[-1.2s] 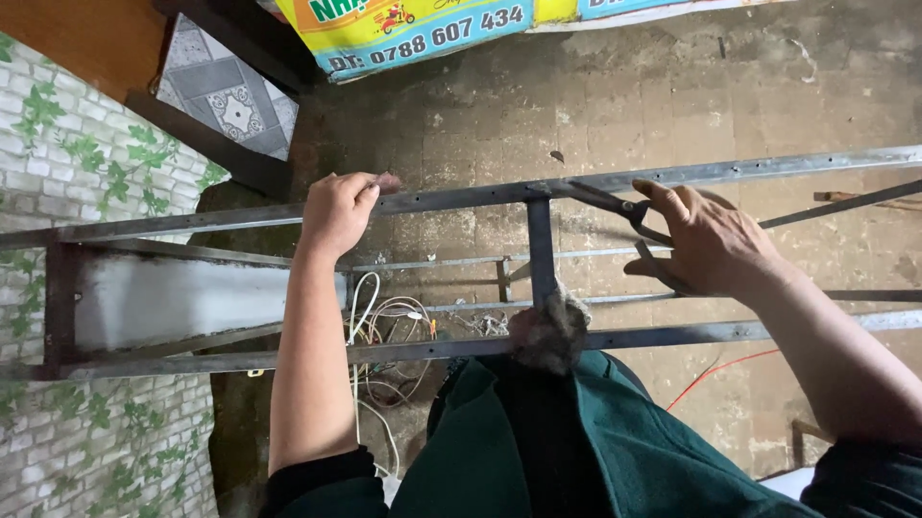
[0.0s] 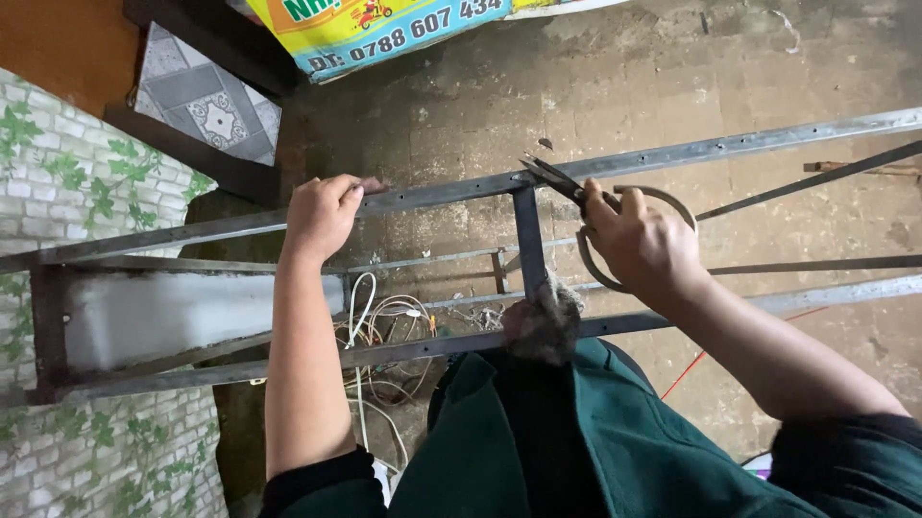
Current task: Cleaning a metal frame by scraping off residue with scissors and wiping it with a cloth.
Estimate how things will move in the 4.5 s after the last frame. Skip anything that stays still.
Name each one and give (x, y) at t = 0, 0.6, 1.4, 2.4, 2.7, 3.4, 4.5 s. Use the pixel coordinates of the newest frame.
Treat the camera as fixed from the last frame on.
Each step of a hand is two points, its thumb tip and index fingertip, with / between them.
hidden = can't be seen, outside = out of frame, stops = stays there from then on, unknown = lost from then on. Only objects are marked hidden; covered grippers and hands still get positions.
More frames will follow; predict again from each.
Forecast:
large black metal scissors: (594, 204) (639, 194) (616, 176) (601, 175) (619, 190) (597, 181) (577, 180)
right hand: (592, 228)/(594, 196) (642, 224)/(631, 178) (631, 198)/(611, 161) (599, 206)/(593, 169) (623, 218)/(614, 182) (595, 206)/(599, 170) (578, 210)/(578, 162)

